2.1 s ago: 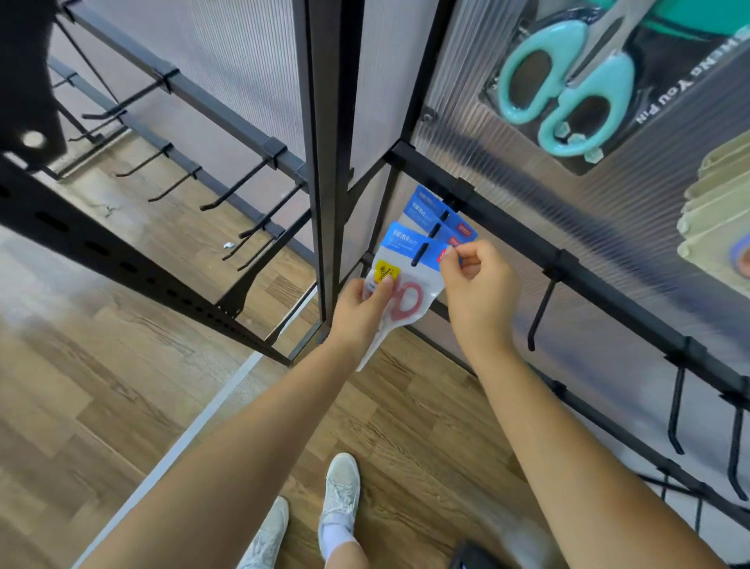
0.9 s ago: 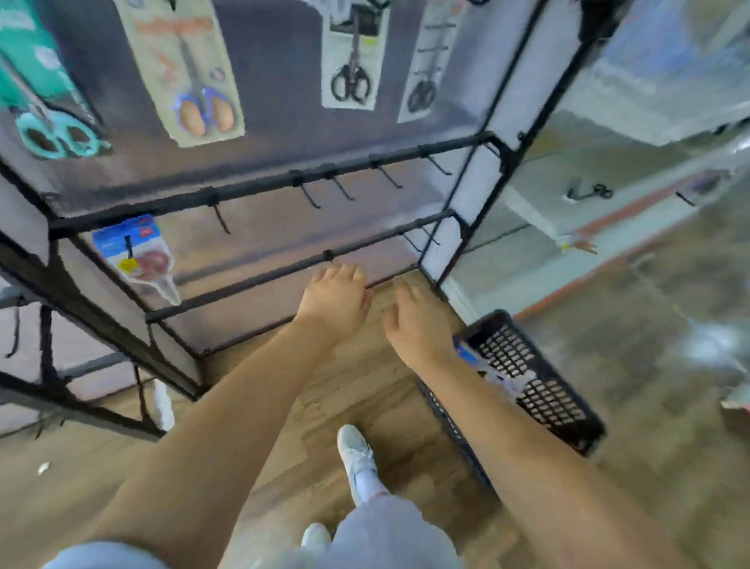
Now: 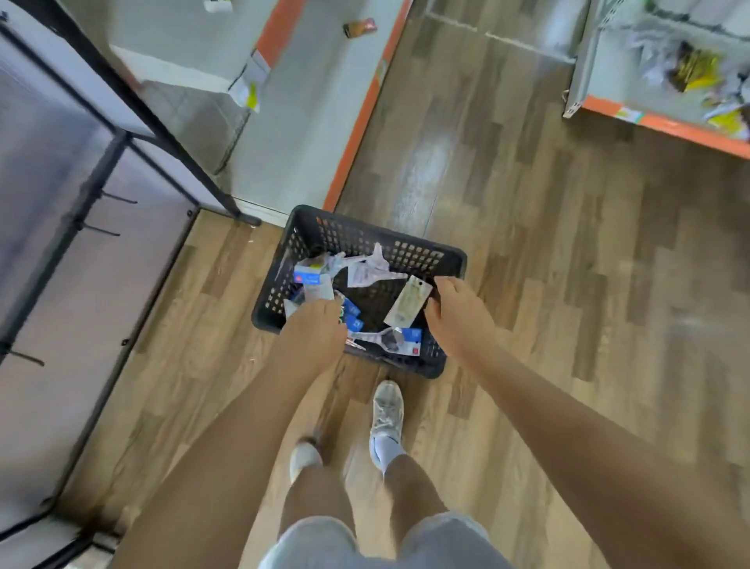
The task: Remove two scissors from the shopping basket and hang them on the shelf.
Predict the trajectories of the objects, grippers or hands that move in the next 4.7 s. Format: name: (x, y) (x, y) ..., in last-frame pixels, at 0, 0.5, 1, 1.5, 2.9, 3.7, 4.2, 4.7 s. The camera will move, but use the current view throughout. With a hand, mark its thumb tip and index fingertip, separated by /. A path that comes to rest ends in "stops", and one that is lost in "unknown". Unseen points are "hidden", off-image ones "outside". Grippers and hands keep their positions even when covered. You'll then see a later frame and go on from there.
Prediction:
black-handled scissors in blue-white pack: hidden (349, 292) (349, 292) (350, 299) (359, 278) (352, 276) (349, 269) (307, 198)
black-handled scissors in blue-white pack: (350, 319) (350, 319) (350, 319) (352, 325) (370, 290) (368, 279) (372, 270) (361, 197)
left hand: (344, 316)/(331, 308) (346, 314)/(340, 311) (346, 309)/(343, 305) (348, 306)/(349, 296) (358, 280)/(348, 282) (354, 283)/(353, 285) (348, 271)/(349, 273) (310, 205)/(315, 205)
right hand: (434, 295)/(437, 273) (409, 310)/(407, 302) (376, 328)/(378, 322) (355, 322)/(360, 316) (369, 292)/(369, 302) (362, 280)/(370, 289) (369, 275)/(369, 277) (360, 197)/(358, 202)

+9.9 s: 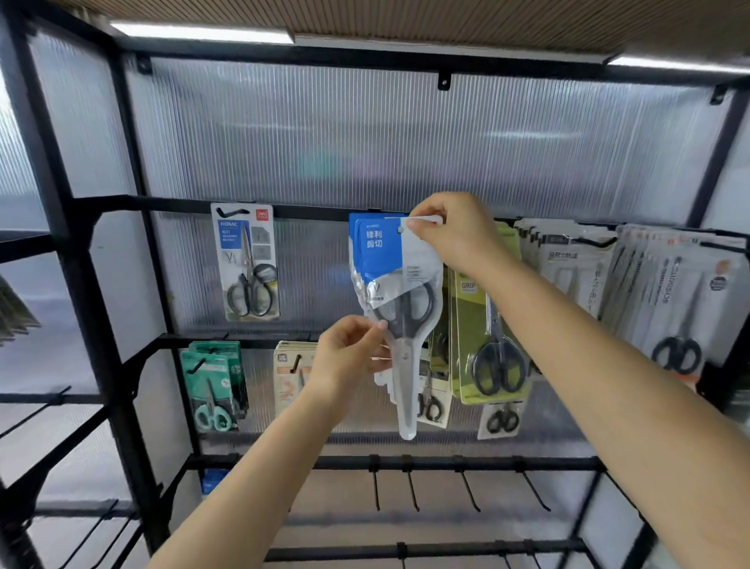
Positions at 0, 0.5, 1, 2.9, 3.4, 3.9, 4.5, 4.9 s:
left hand: (383, 324)/(388, 333) (376, 319)/(379, 330) (373, 310)/(356, 308) outside outside outside outside outside
right hand: (407, 216)/(404, 218) (415, 219)/(410, 224) (422, 224)/(411, 218) outside outside outside outside outside

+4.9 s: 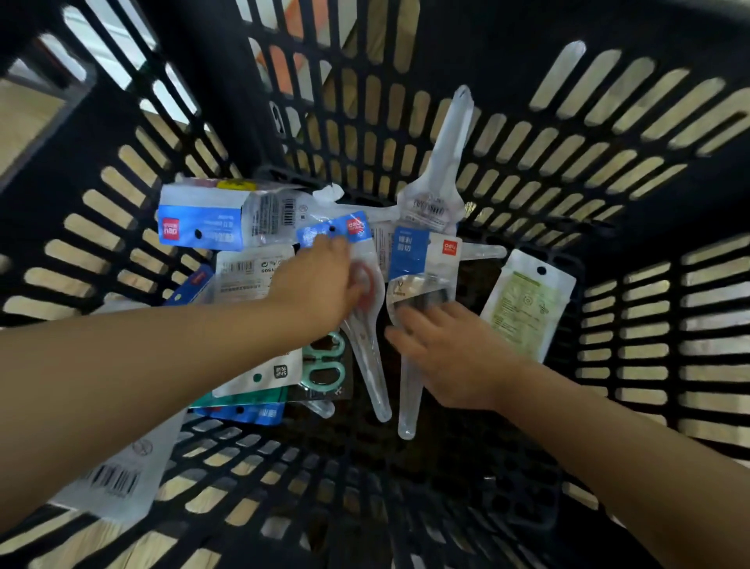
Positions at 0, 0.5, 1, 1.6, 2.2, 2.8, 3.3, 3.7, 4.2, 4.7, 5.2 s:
red-handled scissors in blue-topped pack: (356, 293) (363, 292) (369, 284) (327, 154) hidden hidden hidden hidden hidden hidden hidden
black-handled scissors in blue-white pack: (420, 305) (419, 310) (422, 308) (471, 238) hidden hidden hidden hidden hidden hidden hidden
left hand: (360, 282)/(340, 261) (366, 286)/(347, 274) (372, 283)/(355, 272) (349, 205)/(357, 192) unknown
right hand: (424, 375)/(391, 327) (430, 280)/(467, 276) (418, 283)/(428, 288) (471, 215)/(466, 212) unknown

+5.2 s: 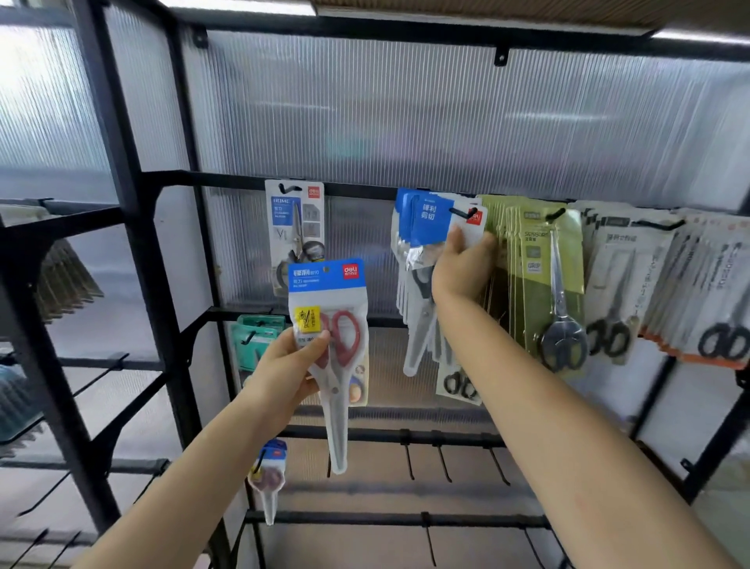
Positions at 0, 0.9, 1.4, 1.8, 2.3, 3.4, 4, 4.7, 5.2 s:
red-handled scissors in blue-topped pack: (332, 343) (255, 433) (232, 546) (242, 547) (247, 514) (259, 464) (249, 470) hidden hidden
black-handled scissors in blue-white pack: (431, 267) (427, 284) hidden hidden hidden hidden hidden hidden hidden
left hand: (327, 334)/(336, 328) (260, 429)/(264, 430) (235, 536)/(243, 545) (242, 544)/(240, 561) (245, 512)/(243, 530) (250, 482)/(253, 487) (284, 496)/(284, 479) outside outside
right hand: (459, 225)/(473, 231) (282, 362)/(287, 359) (263, 478)/(262, 482) (267, 500)/(271, 502) (264, 472)/(267, 474) (277, 448)/(279, 442) (301, 484)/(315, 448) outside outside

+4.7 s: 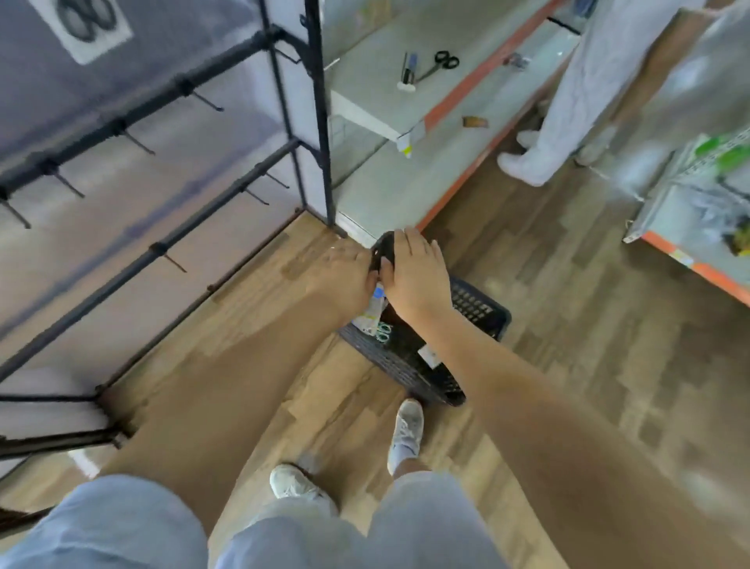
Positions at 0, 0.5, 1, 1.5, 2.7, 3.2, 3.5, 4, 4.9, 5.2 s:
black-handled scissors in blue-white pack: hidden (398, 289) (398, 289) (398, 289) (394, 291) (401, 297) (395, 303) (399, 311) (404, 314) (406, 315)
left hand: (369, 271)/(361, 258) (449, 293)/(437, 291) (400, 336)/(396, 333) (370, 312)/(381, 307) (395, 297)/(402, 291) (400, 298)/(408, 294) (391, 306)/(391, 307) (395, 316)/(398, 312) (401, 307)/(399, 302) (405, 314)/(405, 310)
right hand: (389, 263)/(403, 234) (506, 281)/(515, 263) (436, 339)/(443, 329) (420, 322)/(420, 306) (415, 326)/(420, 312) (421, 322)/(422, 314) (427, 316)/(428, 316) (416, 319)/(413, 323) (419, 319)/(415, 321) (420, 314)/(418, 318)

